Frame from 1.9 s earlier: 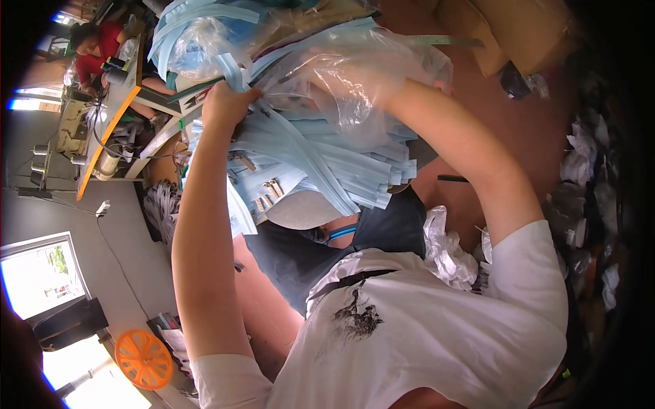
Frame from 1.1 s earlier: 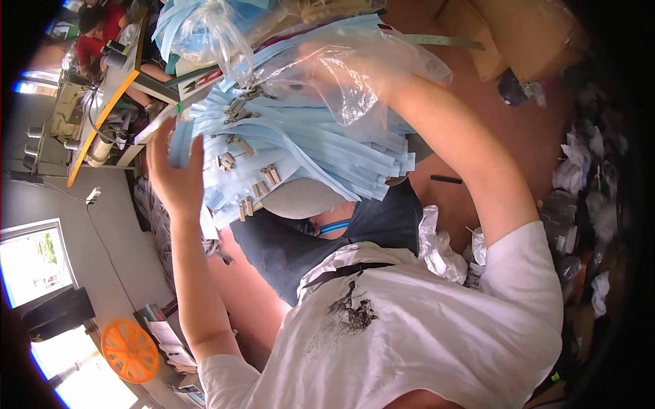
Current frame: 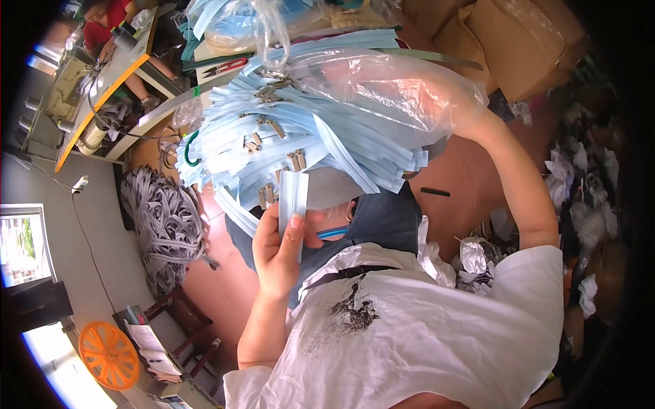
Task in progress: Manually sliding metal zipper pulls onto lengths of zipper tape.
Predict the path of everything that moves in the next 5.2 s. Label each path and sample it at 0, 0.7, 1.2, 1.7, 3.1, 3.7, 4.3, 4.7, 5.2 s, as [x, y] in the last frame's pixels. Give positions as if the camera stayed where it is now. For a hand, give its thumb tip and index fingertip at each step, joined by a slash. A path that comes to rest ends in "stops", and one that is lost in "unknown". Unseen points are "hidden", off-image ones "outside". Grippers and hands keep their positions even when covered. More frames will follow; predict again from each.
light blue zipper tape: [246, 220] [286, 225] [281, 228] [276, 228] [275, 229] [272, 230] [270, 231] [265, 230] [264, 233]
metal zipper pull: hidden [376, 217] [365, 222] [361, 224] [343, 219] [347, 215] [333, 233] [327, 229] [327, 231]
left hand: [296, 218]/[296, 199] [318, 252]/[326, 241] stops
right hand: [425, 94]/[415, 78] [389, 209]/[367, 211] [378, 210]/[365, 216] [369, 201]/[355, 211] [354, 217]/[352, 212] [358, 211]/[342, 214] [342, 236]/[335, 227] stops

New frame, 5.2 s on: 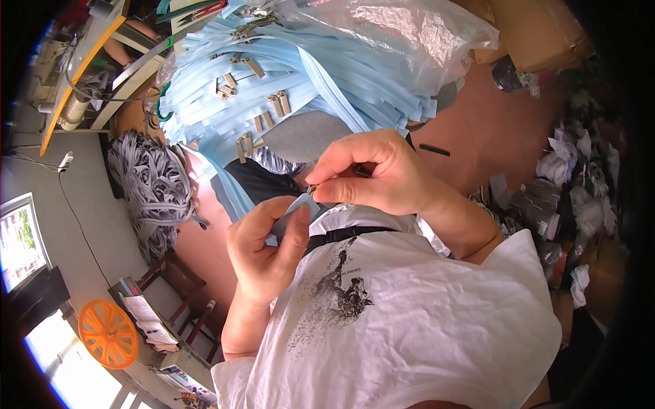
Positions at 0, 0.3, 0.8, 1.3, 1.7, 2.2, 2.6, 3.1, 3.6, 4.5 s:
light blue zipper tape: [236, 194] [231, 194] [231, 201] [233, 200] [233, 195] [223, 198] [228, 195] [230, 181] [235, 186] [252, 180]
metal zipper pull: [311, 190] [307, 194] [307, 191] [309, 190] [298, 185] [289, 187] [277, 199] [272, 203] [270, 204] [289, 207]
left hand: [301, 212]/[298, 209] [300, 212]/[296, 208] [303, 207]/[305, 198] [298, 203]/[300, 186] [294, 201]/[302, 188] [287, 197]/[286, 187] [284, 205]/[286, 188] [274, 210]/[268, 184] [272, 213]/[271, 195] [276, 212]/[271, 200]
right hand: [324, 199]/[318, 186] [322, 202]/[315, 189] [316, 198]/[309, 189] [313, 203]/[295, 182] [309, 191]/[295, 178] [301, 196]/[290, 175] [303, 202]/[294, 181] [306, 193]/[306, 187] [299, 197]/[282, 184] [303, 201]/[304, 189]

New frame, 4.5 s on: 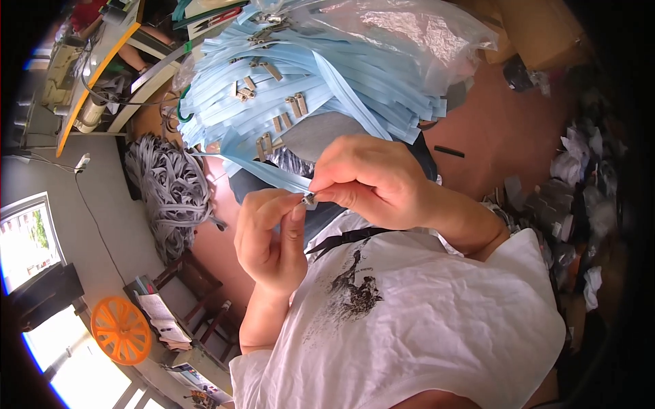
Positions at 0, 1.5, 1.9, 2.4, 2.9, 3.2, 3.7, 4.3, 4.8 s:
light blue zipper tape: [274, 176] [250, 172] [254, 176] [259, 181] [257, 178] [253, 172] [250, 173] stops
metal zipper pull: [309, 201] [311, 193] [305, 200] [299, 208] [293, 216] [292, 212] [296, 210] hidden hidden
metal zipper pull: hidden hidden hidden hidden [357, 151] [344, 132] [359, 156] [340, 144] [316, 165]
left hand: [297, 206]/[291, 195] [304, 195]/[306, 172] [314, 194]/[314, 179] [311, 196]/[311, 185] [279, 186]/[281, 164] [272, 182]/[287, 164] [277, 183]/[296, 164] [291, 189]/[309, 178] [299, 193]/[303, 184]
right hand: [323, 195]/[323, 183] [323, 205]/[321, 188] [321, 188]/[314, 176] [326, 171]/[321, 159] [364, 133]/[350, 115] [366, 124]/[344, 122] [378, 137]/[356, 161] [363, 153]/[337, 138] [339, 170]/[321, 158]

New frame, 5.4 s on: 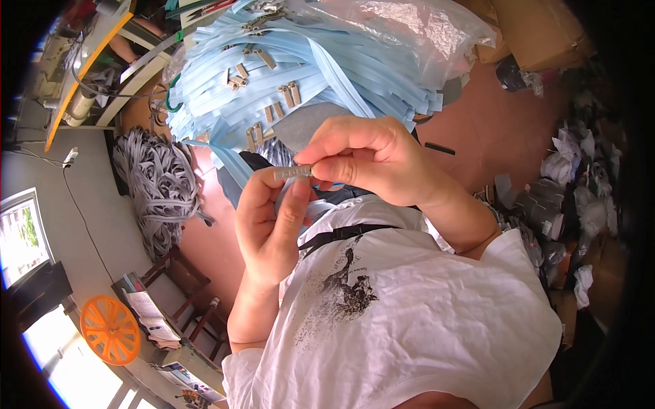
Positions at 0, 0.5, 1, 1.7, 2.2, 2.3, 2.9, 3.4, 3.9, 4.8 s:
light blue zipper tape: [239, 170] [239, 169] [236, 165] [236, 167] [236, 168] [236, 168] [235, 171] [230, 171] [239, 168] [250, 152]
metal zipper pull: [295, 172] [293, 164] [292, 162] [294, 163] [293, 168] [293, 168] [296, 177] [290, 167] [286, 175] [259, 172]
left hand: [297, 185]/[300, 176] [280, 182]/[296, 173] [280, 181]/[292, 162] [290, 182]/[298, 172] [293, 184]/[299, 171] [293, 184]/[298, 171] [296, 185]/[299, 176] [294, 181]/[287, 152] [288, 180]/[290, 159] [251, 184]/[263, 160]
right hand: [322, 173]/[306, 161] [322, 166]/[311, 153] [320, 162]/[310, 154] [321, 156]/[311, 148] [320, 160]/[308, 153] [318, 158]/[307, 151] [318, 161]/[311, 157] [314, 166]/[311, 150] [319, 175]/[316, 152] [292, 182]/[291, 173]

